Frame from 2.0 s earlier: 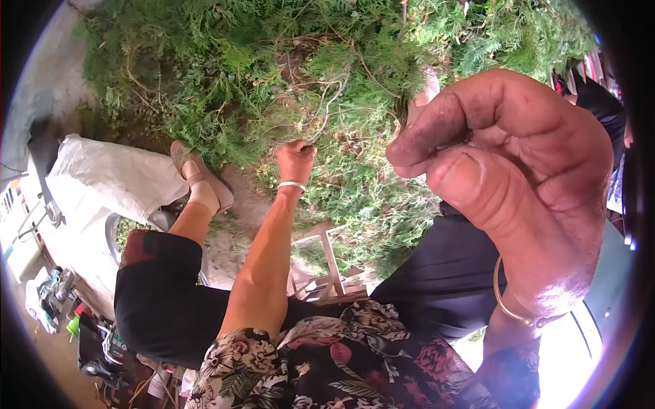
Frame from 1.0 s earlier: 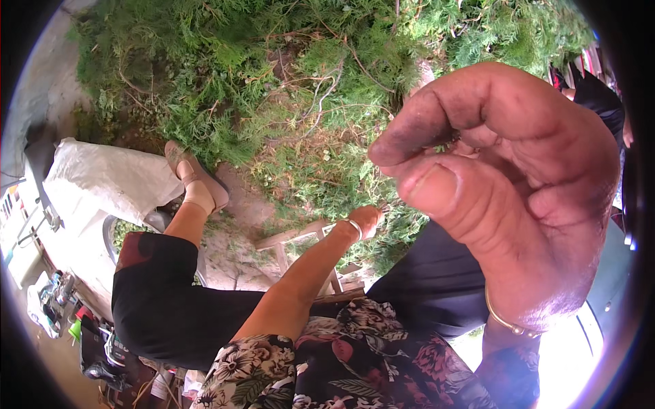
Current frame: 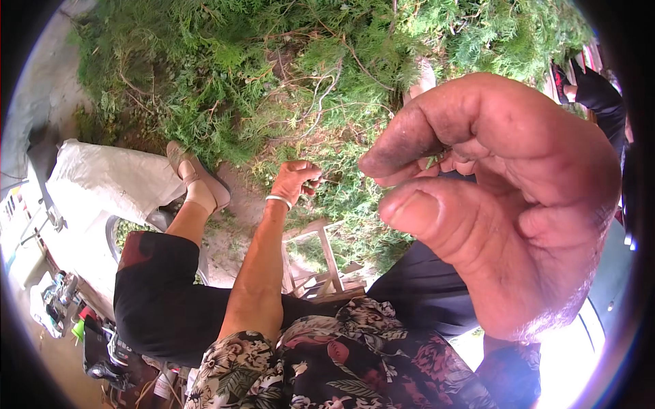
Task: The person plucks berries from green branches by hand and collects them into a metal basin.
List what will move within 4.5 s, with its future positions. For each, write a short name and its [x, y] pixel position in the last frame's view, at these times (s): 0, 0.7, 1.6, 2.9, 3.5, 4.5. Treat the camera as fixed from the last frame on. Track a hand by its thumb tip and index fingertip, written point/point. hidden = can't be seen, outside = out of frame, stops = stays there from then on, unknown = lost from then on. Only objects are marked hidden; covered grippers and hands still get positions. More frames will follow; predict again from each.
left hand: [318, 171]/[319, 170] [321, 173]/[322, 167] [269, 183]/[265, 187] [221, 166]/[222, 156] [288, 164]/[280, 161] [265, 194]/[268, 194]
right hand: [395, 193]/[410, 135] [370, 183]/[388, 137] [305, 169]/[321, 137] [368, 78]/[369, 73] unknown

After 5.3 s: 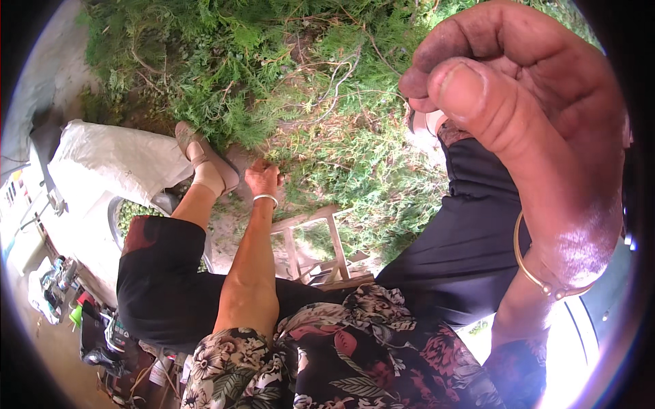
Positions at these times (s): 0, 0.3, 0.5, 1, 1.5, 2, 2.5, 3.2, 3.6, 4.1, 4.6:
leafy cypress branch: hidden hidden hidden [247, 124] [247, 124] [247, 124] [247, 124] [282, 137] [300, 121] outside [262, 15]
left hand: [274, 167]/[274, 167] [299, 176]/[299, 176] [312, 184]/[310, 182] [300, 179]/[300, 180] [279, 166]/[278, 168] [257, 146]/[251, 148] [242, 138]/[238, 131] [349, 159]/[348, 157] [287, 168]/[277, 178] [41, 116]/[61, 75] [71, 100]/[128, 47]

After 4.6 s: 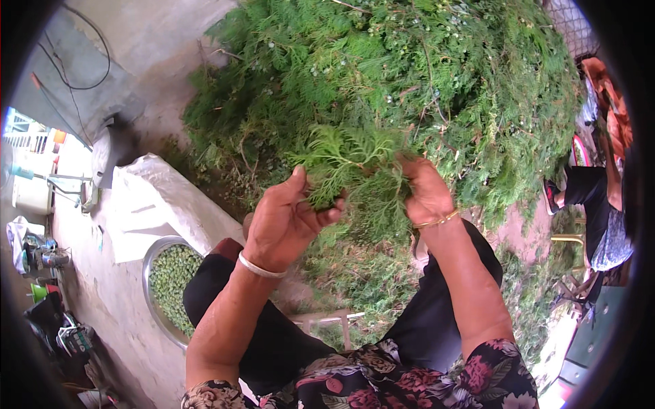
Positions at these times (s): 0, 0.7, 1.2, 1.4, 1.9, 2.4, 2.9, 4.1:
leafy cypress branch: [358, 174] [365, 260] hidden hidden hidden hidden hidden hidden
green cypress frond with thin stem: hidden hidden [326, 204] [326, 204] [316, 214] [389, 273] [387, 249] [387, 249]
left hand: [299, 168]/[329, 168] [157, 273]/[143, 261] [298, 230]/[296, 218] [318, 241]/[327, 225] [304, 221]/[302, 216] [380, 326]/[390, 322] [322, 232]/[317, 226] [329, 228]/[330, 228]
right hand: [394, 154]/[384, 149] [380, 262]/[392, 250] [401, 224]/[409, 200] [404, 240]/[408, 217] [399, 228]/[409, 219] [407, 209]/[416, 192] [410, 231]/[414, 204] [402, 239]/[404, 210]

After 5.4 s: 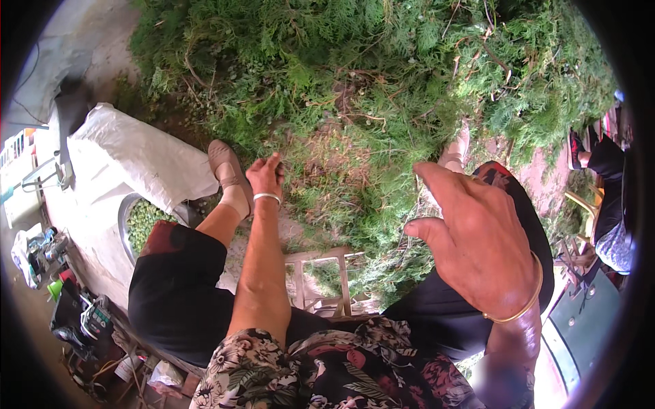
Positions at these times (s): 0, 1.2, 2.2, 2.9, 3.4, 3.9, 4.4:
small brown twig: hidden [365, 156] [393, 197] hidden hidden hidden hidden
handful of green berries: hidden [337, 183] [142, 160] hidden hidden hidden hidden
left hand: [274, 157]/[274, 157] [336, 149]/[354, 145] [122, 135]/[136, 133] [117, 223]/[107, 210] [262, 198]/[269, 202] [242, 215]/[240, 216] [267, 198]/[269, 201]
right hand: [420, 226]/[425, 176] [380, 188]/[382, 167] [377, 196]/[383, 195] [434, 172]/[442, 149] [433, 209]/[441, 175] [407, 231]/[415, 190] [407, 235]/[414, 192]

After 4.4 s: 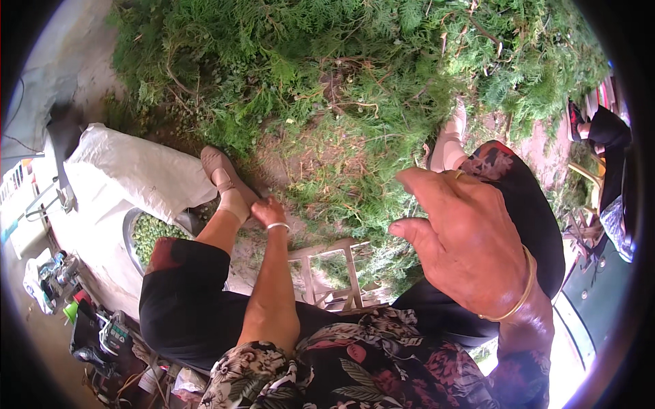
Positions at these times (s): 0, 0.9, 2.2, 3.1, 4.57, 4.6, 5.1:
cypress sprig with berries: hidden [291, 125] [346, 167] [404, 102] [434, 107] [436, 110] [410, 108]
left hand: [268, 197]/[270, 199] [286, 129]/[282, 124] [326, 147]/[326, 156] [244, 123]/[266, 122] [320, 183]/[334, 154] [324, 188]/[338, 154] [398, 195]/[386, 201]
right hand: [405, 228]/[408, 181] [395, 244]/[393, 192] [434, 190]/[444, 168] [466, 110]/[428, 99] [474, 70]/[481, 100] [470, 75]/[474, 101] [428, 113]/[405, 97]

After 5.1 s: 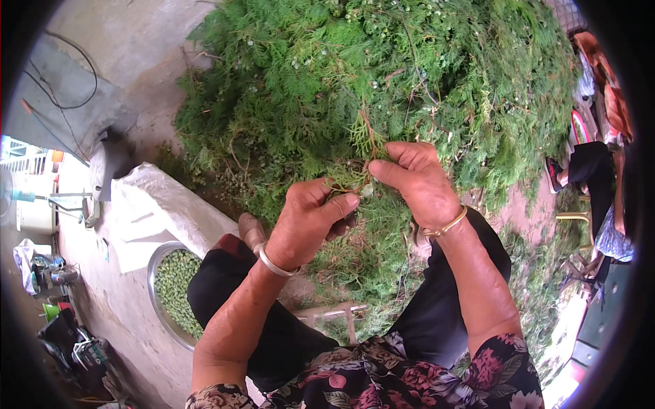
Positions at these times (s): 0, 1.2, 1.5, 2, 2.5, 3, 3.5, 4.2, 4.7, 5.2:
cypress sprig with berries: [362, 169] [364, 158] [372, 149] [352, 162] [350, 169] [350, 168] [362, 161] hidden hidden hidden
handful of green berries: hidden hidden [334, 210] [338, 208] [337, 215] [344, 215] [352, 223] [140, 257] hidden hidden
left hand: [358, 197]/[356, 207] [332, 182]/[335, 185] [338, 183]/[346, 185] [345, 181]/[345, 196] [351, 185]/[352, 171] [352, 178]/[354, 178] [352, 200]/[363, 206] [131, 241]/[136, 238] [188, 218]/[182, 197] [322, 226]/[319, 221]
right hand: [370, 171]/[363, 167] [377, 146]/[376, 150] [379, 144]/[375, 147] [360, 160]/[363, 168] [358, 161]/[354, 164] [355, 169]/[357, 177] [379, 149]/[375, 154] [387, 216]/[395, 200] [434, 201]/[440, 187] [405, 267]/[407, 247]

